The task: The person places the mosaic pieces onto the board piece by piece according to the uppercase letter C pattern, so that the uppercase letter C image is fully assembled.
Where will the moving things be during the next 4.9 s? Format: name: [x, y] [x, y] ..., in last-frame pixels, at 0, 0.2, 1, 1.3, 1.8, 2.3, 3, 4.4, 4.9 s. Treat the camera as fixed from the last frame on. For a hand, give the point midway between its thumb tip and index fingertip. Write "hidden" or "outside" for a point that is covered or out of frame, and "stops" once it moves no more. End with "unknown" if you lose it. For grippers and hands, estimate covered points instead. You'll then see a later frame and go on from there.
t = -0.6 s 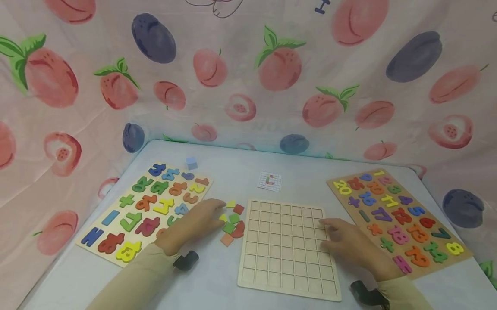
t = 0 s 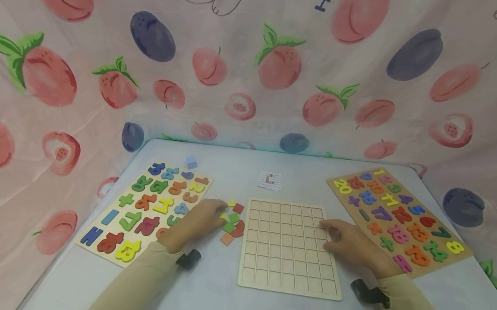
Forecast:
yellow triangle tile: [224, 216] [224, 216] [223, 215] [223, 214] [231, 211] [252, 212] [268, 215] [278, 216] [277, 217]
left hand: [228, 214] [229, 214] [228, 213] [228, 212] [237, 210] [256, 209] [272, 212] [280, 213] [272, 210]

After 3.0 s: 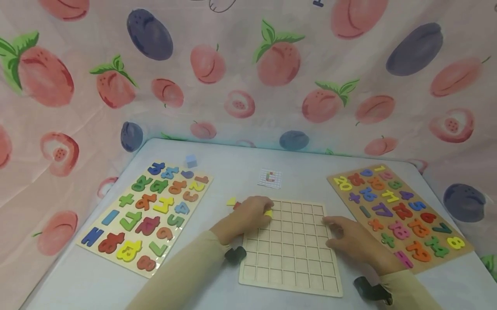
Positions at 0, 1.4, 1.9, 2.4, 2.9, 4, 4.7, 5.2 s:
yellow triangle tile: [268, 214] [278, 214] stops
red square tile: [237, 205] [237, 205] [237, 205] [237, 205] [237, 205] [241, 207] [251, 207] [272, 213]
left hand: [273, 210] [281, 211] [273, 208] [253, 205] [241, 203] [241, 205] [253, 205] [274, 210]

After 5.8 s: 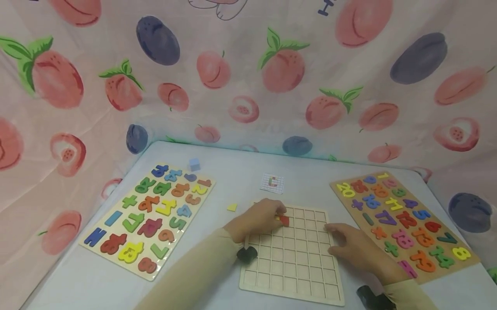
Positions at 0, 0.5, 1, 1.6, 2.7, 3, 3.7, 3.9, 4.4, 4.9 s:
left hand: [285, 217] [288, 217] [289, 217] [289, 218] [287, 217] [286, 217] [256, 206] [247, 204] [235, 205] [239, 206]

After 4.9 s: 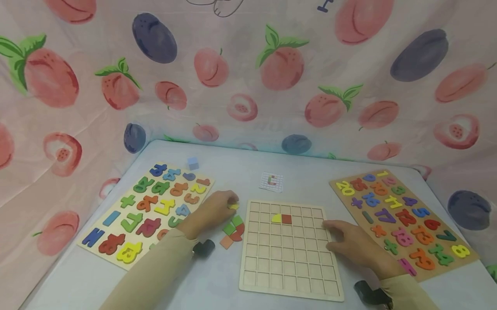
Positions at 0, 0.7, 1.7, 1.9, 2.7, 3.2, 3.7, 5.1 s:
yellow triangle tile: [234, 207] [233, 206] [264, 208] [272, 208] [292, 216] [296, 219] stops
left hand: [238, 205] [234, 204] [263, 205] [272, 205] [291, 212] [296, 216] stops

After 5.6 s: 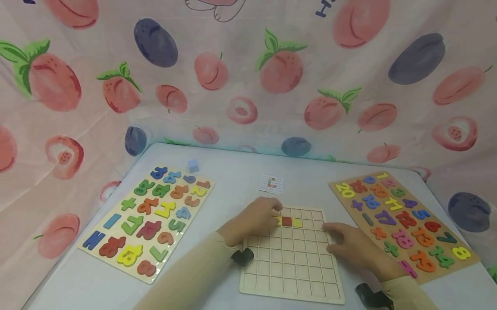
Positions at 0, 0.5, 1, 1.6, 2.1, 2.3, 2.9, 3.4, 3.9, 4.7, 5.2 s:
green square tile: [237, 223] [237, 223] [237, 223] [237, 223] [238, 223] [238, 223] [238, 222] [239, 222] [237, 219] [256, 223] [271, 223]
left hand: [280, 214] [259, 212] [240, 214] [240, 220] [240, 221] [239, 220] [239, 220] [239, 220] [239, 218] [261, 221] [274, 222]

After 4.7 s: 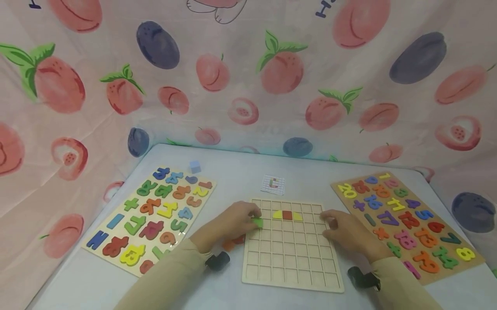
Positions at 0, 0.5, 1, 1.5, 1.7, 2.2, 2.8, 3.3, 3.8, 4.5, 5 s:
green square tile: [258, 223] [273, 223] [276, 222] stops
left hand: [262, 222] [275, 222] [277, 220] [279, 221] [278, 220] [277, 221] [265, 215] [248, 215] [234, 223] [232, 229] [231, 229]

